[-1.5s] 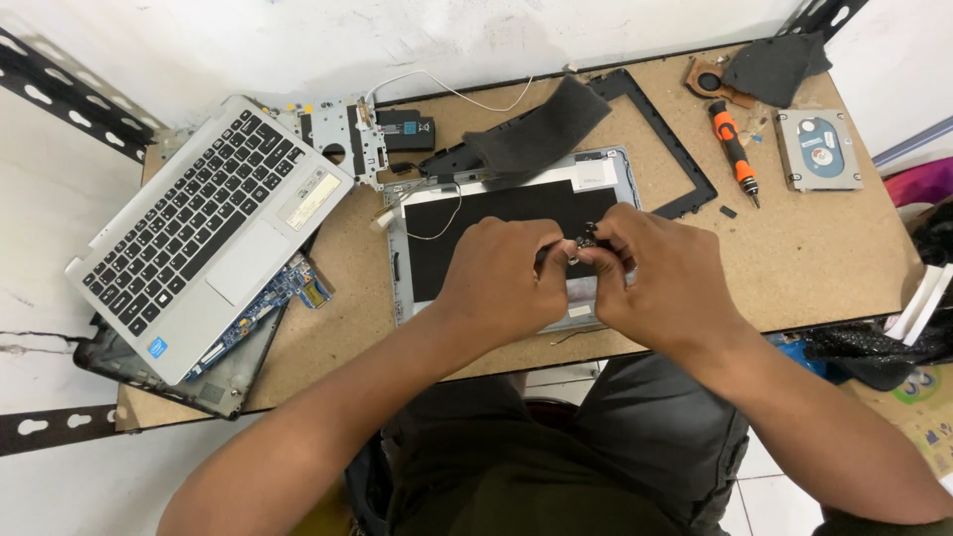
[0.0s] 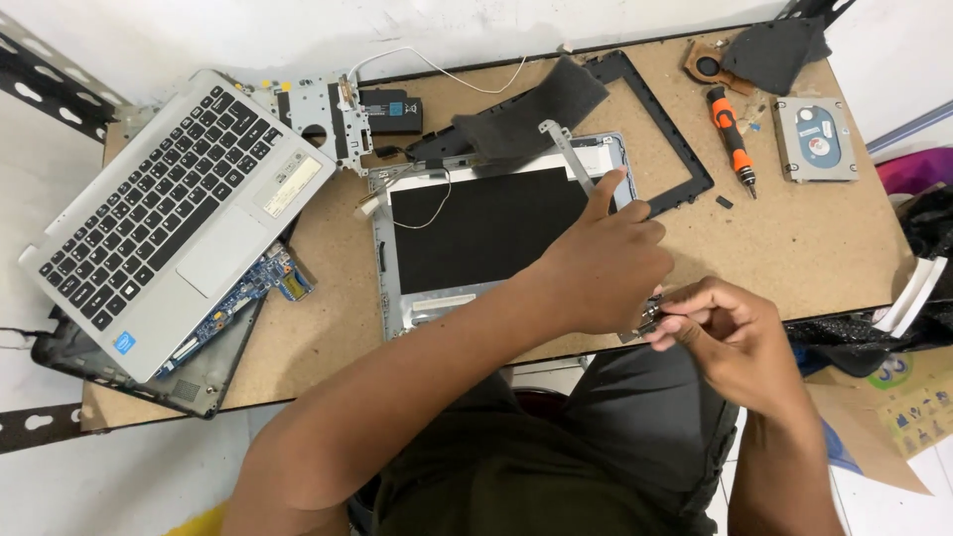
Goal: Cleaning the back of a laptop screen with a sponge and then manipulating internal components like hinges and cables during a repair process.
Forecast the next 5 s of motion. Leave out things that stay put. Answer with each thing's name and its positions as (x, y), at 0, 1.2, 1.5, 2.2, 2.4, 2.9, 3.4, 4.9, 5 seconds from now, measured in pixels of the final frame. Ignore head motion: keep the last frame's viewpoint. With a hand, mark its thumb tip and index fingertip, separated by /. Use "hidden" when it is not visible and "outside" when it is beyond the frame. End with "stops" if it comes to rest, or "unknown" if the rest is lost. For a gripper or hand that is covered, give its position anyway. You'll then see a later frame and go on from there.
left hand: (639, 285)/(622, 292) (621, 287)/(629, 270) (636, 297)/(632, 271) (621, 291)/(636, 271) (625, 291)/(637, 269) (631, 296)/(640, 267) (629, 305)/(643, 273) (630, 308)/(639, 279) (629, 309)/(640, 280)
right hand: (666, 322)/(662, 320) (652, 323)/(649, 326) (653, 327)/(647, 321) (647, 334)/(653, 329) (649, 326)/(653, 328) (654, 325)/(661, 331) (660, 327)/(656, 325) (653, 352)/(649, 316) (674, 352)/(656, 304)

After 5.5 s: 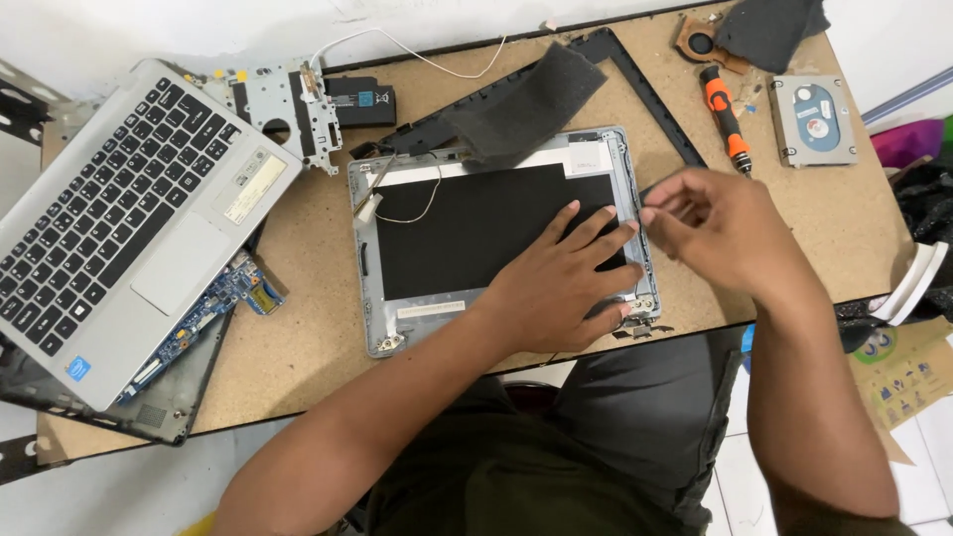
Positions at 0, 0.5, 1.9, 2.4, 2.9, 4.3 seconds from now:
orange and black screwdriver: (725, 119) (725, 119) (725, 119) (725, 119) (725, 119) (715, 100)
left hand: (626, 311)/(632, 278) (626, 311)/(637, 277) (627, 309)/(636, 273) (626, 307)/(637, 268) (619, 291)/(635, 268) (631, 297)/(634, 257)
right hand: (644, 217)/(647, 217) (610, 131)/(622, 137) (623, 128)/(616, 130) (625, 131)/(622, 129) (621, 129)/(622, 128) (696, 107)/(701, 86)

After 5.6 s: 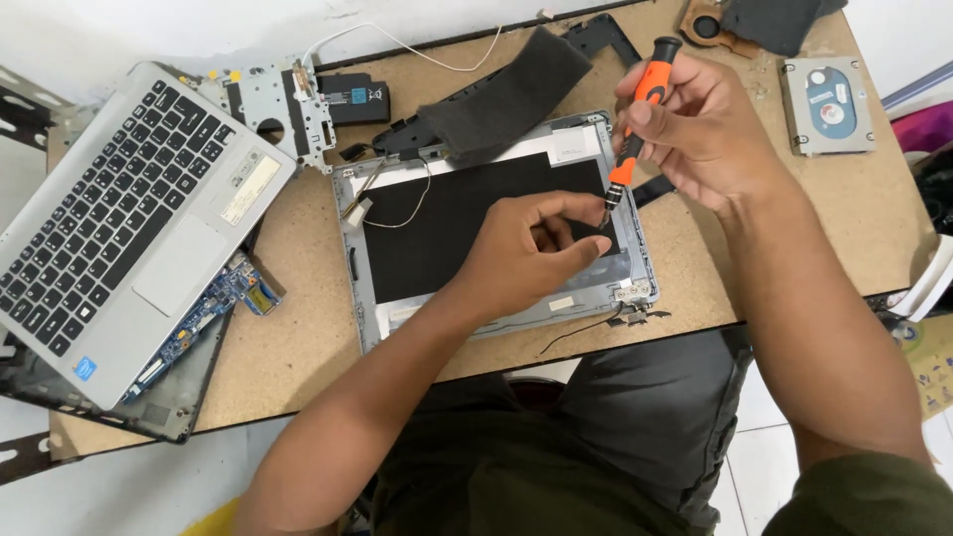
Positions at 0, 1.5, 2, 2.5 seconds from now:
orange and black screwdriver: (637, 128) (630, 125) (648, 126) (665, 126)
left hand: (606, 243)/(606, 212) (522, 167)/(537, 156) (538, 175)/(552, 167) (533, 164)/(554, 168)
right hand: (627, 116)/(620, 95) (632, 147)/(659, 115) (650, 148)/(670, 115) (659, 150)/(686, 113)

